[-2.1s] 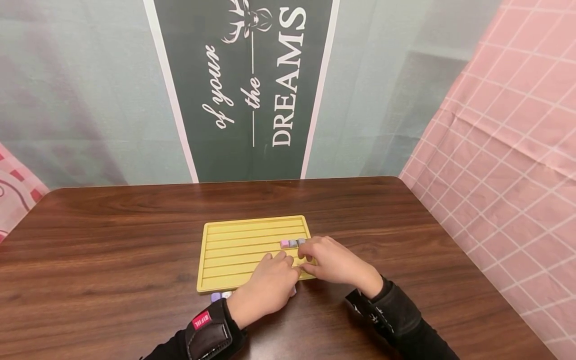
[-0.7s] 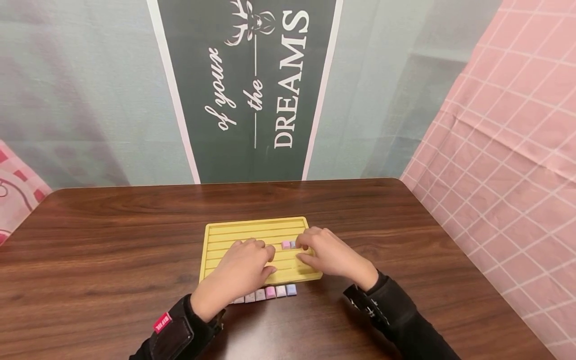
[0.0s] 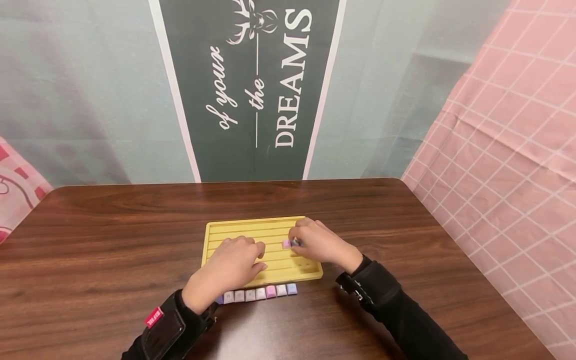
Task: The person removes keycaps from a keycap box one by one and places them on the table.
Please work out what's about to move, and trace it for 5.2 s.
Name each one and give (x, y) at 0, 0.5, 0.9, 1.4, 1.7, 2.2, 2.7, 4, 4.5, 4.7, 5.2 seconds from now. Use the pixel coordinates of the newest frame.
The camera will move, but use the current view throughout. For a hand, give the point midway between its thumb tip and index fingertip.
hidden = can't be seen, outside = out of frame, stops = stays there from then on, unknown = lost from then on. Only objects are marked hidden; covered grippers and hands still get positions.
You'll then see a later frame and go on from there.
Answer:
pink keycap: (286, 244) (287, 246) (287, 246) (291, 246) (296, 254) (301, 278) (303, 288) stops
left hand: (266, 268) (266, 270) (263, 270) (265, 269) (274, 275) (290, 288) (299, 293) (282, 271) (292, 253) (295, 250) (298, 246)
right hand: (296, 250) (292, 251) (293, 252) (296, 252) (302, 262) (309, 284) (312, 295) (313, 274) (314, 257) (317, 254) (321, 251)

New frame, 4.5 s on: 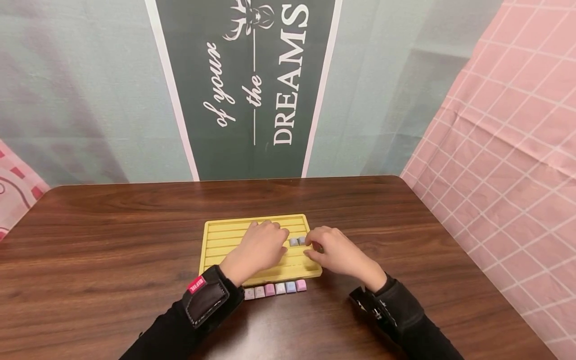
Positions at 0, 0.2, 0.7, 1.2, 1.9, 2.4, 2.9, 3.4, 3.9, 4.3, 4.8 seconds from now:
left hand: (289, 250) (293, 247) (296, 243) (297, 244) (295, 244) (301, 250) (317, 274) (324, 286) (319, 282) stops
right hand: (312, 254) (314, 251) (318, 249) (320, 249) (320, 249) (320, 250) (326, 260) (331, 271) (331, 274) (331, 276) (333, 281)

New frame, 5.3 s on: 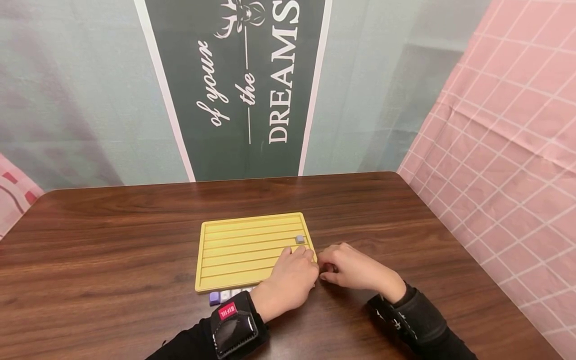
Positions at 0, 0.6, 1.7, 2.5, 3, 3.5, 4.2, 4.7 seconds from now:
left hand: (317, 282) (311, 278) (311, 277) (281, 264) (270, 259) (263, 256) stops
right hand: (329, 279) (327, 278) (327, 276) (324, 264) (317, 249) (308, 241) stops

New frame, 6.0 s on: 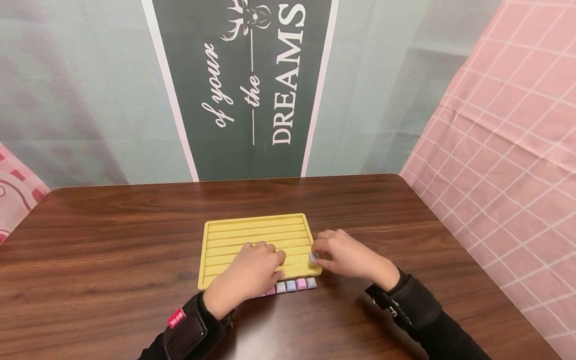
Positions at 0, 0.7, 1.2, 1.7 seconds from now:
gray keycap: (313, 259) (321, 280) (321, 282) hidden
left hand: (285, 276) (290, 286) (292, 287) unknown
right hand: (319, 265) (330, 285) (329, 288) unknown

